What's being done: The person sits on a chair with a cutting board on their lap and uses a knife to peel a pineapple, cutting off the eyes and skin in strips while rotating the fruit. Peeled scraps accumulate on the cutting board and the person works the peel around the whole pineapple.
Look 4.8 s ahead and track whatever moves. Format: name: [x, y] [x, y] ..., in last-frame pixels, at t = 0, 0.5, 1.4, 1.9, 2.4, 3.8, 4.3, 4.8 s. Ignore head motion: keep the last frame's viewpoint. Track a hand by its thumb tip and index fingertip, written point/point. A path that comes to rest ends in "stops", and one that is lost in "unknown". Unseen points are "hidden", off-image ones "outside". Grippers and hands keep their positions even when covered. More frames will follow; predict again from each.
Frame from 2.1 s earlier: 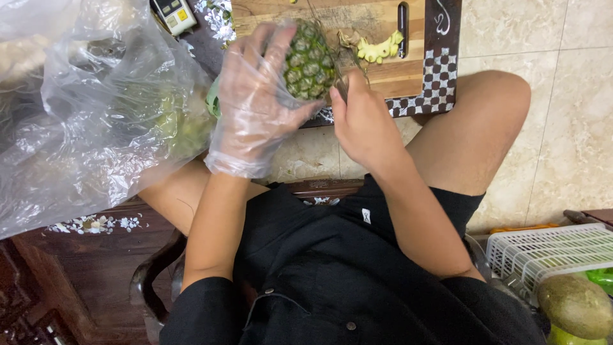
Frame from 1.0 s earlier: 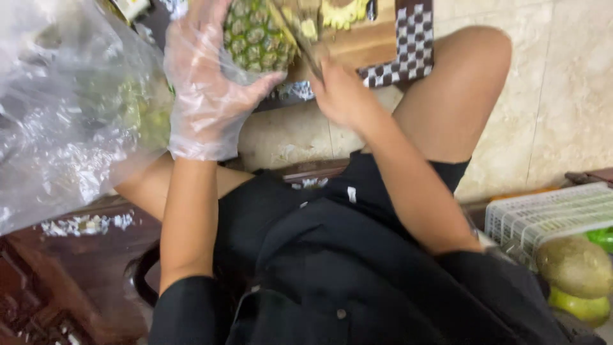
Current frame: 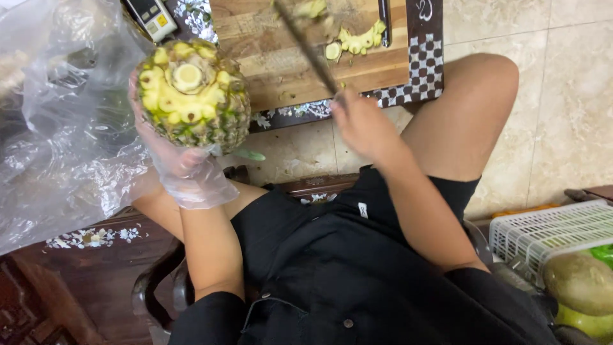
pineapple: [193, 96] [165, 102] [157, 109] [151, 107] [148, 109] [161, 102] [167, 112] [173, 108]
long dark-bladed knife: [311, 56] [287, 87] [270, 95] [315, 65] [326, 72] [328, 72] [345, 66] [325, 38]
left hand: [203, 153]/[153, 66] [170, 158]/[136, 83] [158, 154]/[135, 84] [150, 155]/[130, 86] [149, 154]/[123, 85] [159, 152]/[128, 81] [163, 156]/[137, 82] [171, 153]/[138, 78]
right hand: [331, 105]/[340, 108] [312, 129]/[320, 127] [305, 131]/[314, 129] [331, 112]/[337, 119] [349, 112]/[353, 123] [358, 121]/[365, 115] [371, 116]/[378, 110] [342, 87]/[351, 81]

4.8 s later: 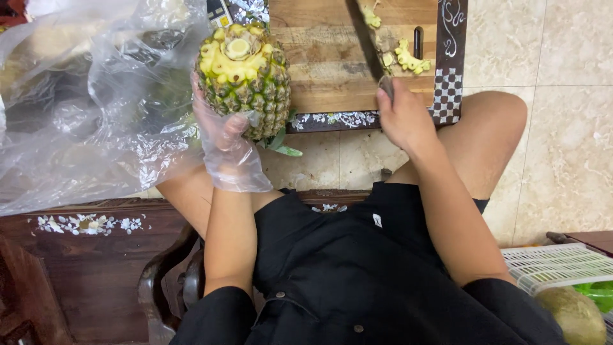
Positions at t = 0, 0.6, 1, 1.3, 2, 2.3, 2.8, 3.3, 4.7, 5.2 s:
pineapple: [243, 81] [285, 70] [334, 56] [348, 40] [299, 46] [294, 71] [311, 53] [326, 68] [320, 67] [316, 64]
long dark-bladed knife: [370, 48] [379, 56] [388, 48] [391, 49] [364, 59] [334, 69] [359, 57] [346, 68] [325, 56] [352, 56]
left hand: [242, 119]/[209, 52] [299, 111]/[252, 42] [335, 100]/[342, 12] [352, 89]/outside [332, 92]/[247, 14] [322, 122]/[250, 26] [337, 85]/[296, 10] [344, 100]/[316, 25] [344, 95]/[309, 30] [336, 94]/[295, 36]
right hand: [379, 92]/[385, 89] [381, 103]/[374, 102] [387, 92]/[376, 90] [389, 93]/[379, 91] [370, 110]/[360, 108] [352, 128]/[345, 117] [372, 117]/[372, 116] [367, 137]/[375, 132] [352, 121]/[360, 109] [365, 112]/[368, 115]

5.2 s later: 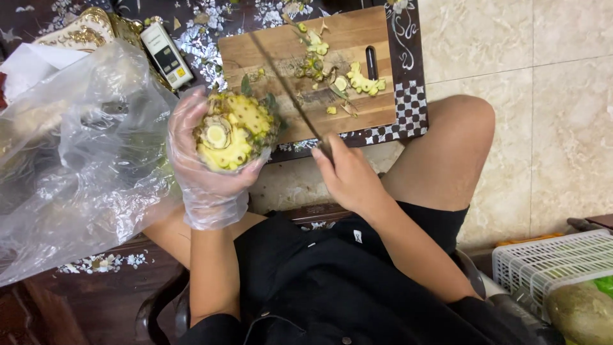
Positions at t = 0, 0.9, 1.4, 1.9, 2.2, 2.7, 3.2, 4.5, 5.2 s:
pineapple: [236, 129] [231, 132] [239, 136] [230, 128] [229, 129] [224, 137] [225, 128] [223, 115] [236, 117]
long dark-bladed knife: [292, 98] [265, 123] [255, 103] [296, 104] [310, 85] [275, 109] [261, 127] [258, 98] [281, 106]
left hand: [263, 154]/[207, 107] [258, 157]/[203, 111] [263, 163]/[211, 116] [249, 159]/[191, 106] [249, 159]/[189, 110] [234, 176]/[181, 111] [256, 163]/[169, 95] [252, 128]/[185, 95] [259, 129]/[194, 95]
right hand: [314, 153]/[321, 152] [299, 174]/[306, 164] [292, 156]/[301, 147] [308, 144]/[316, 132] [320, 133]/[319, 145] [295, 170]/[298, 173] [294, 185]/[297, 175] [295, 154]/[302, 142] [308, 145]/[316, 140]

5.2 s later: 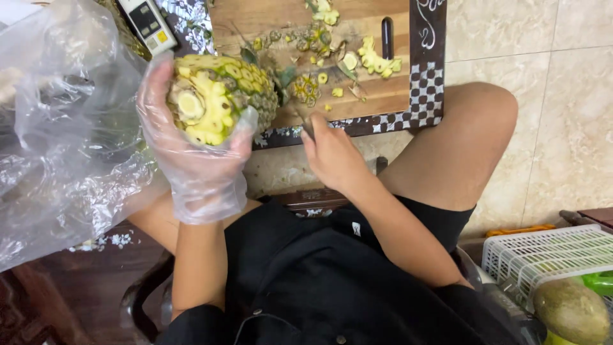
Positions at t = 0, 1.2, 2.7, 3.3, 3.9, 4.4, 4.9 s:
pineapple: [222, 99] [205, 91] [202, 90] [226, 96] [241, 98] [228, 101] [221, 98]
long dark-bladed knife: [276, 84] [251, 84] [283, 70] [258, 84] [274, 69] [257, 73] [258, 84]
left hand: [250, 114]/[170, 70] [255, 117]/[150, 57] [217, 108]/[142, 41] [272, 134]/[195, 68] [292, 137]/[223, 66] [280, 137]/[195, 69] [261, 128]/[186, 70]
right hand: [305, 130]/[313, 124] [291, 150]/[298, 137] [300, 132]/[306, 125] [304, 167]/[311, 153] [309, 144]/[319, 133] [296, 136]/[303, 115] [304, 150]/[310, 134]

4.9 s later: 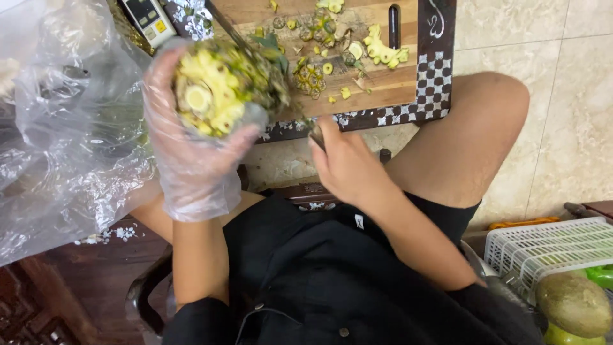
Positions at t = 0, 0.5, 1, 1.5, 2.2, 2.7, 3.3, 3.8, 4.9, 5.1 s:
pineapple: [225, 88] [240, 85] [222, 85] [242, 85] [255, 98] [247, 90] [235, 89] [235, 92] [252, 92] [251, 94]
long dark-bladed knife: [263, 75] [276, 60] [290, 64] [285, 94] [279, 72] [271, 70] [267, 59] [278, 67] [277, 75] [268, 71]
left hand: [266, 120]/[190, 59] [281, 130]/[206, 67] [253, 120]/[143, 45] [292, 131]/[186, 34] [303, 130]/[224, 60] [286, 123]/[205, 56] [272, 123]/[190, 59] [269, 125]/[187, 56] [295, 132]/[218, 48] [296, 135]/[223, 54]
right hand: [309, 144]/[316, 127] [303, 116]/[308, 101] [308, 126]/[314, 125] [313, 161]/[317, 154] [313, 150]/[322, 135] [316, 144]/[324, 123] [306, 134]/[313, 117] [302, 117]/[306, 104] [318, 155]/[325, 145] [315, 157]/[327, 145]

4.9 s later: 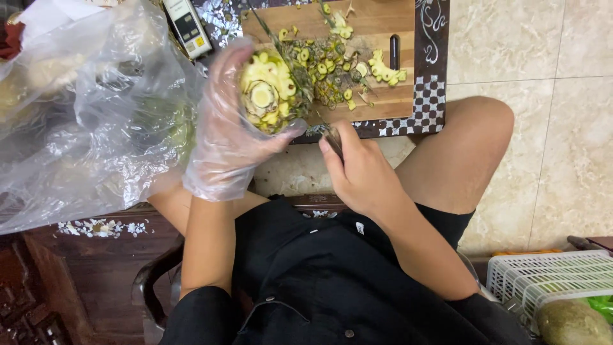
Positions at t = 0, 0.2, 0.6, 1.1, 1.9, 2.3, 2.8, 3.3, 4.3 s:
pineapple: [271, 89] [271, 90] [264, 87] [264, 83] [258, 96] [263, 85] [275, 85] [275, 84] [265, 87]
long dark-bladed knife: [292, 79] [285, 76] [286, 68] [288, 66] [308, 77] [279, 82] [294, 87] [300, 81] [292, 72]
left hand: [304, 126]/[248, 51] [305, 128]/[252, 57] [301, 123]/[241, 50] [296, 116]/[239, 50] [280, 133]/[221, 68] [303, 128]/[222, 46] [303, 120]/[253, 49] [302, 112]/[246, 52] [301, 113]/[230, 54]
right hand: [323, 147]/[330, 140] [321, 150]/[331, 140] [322, 138]/[330, 125] [314, 119]/[319, 101] [323, 124]/[331, 115] [316, 153]/[320, 142] [324, 156]/[331, 143] [327, 145]/[337, 132] [317, 120]/[322, 102]

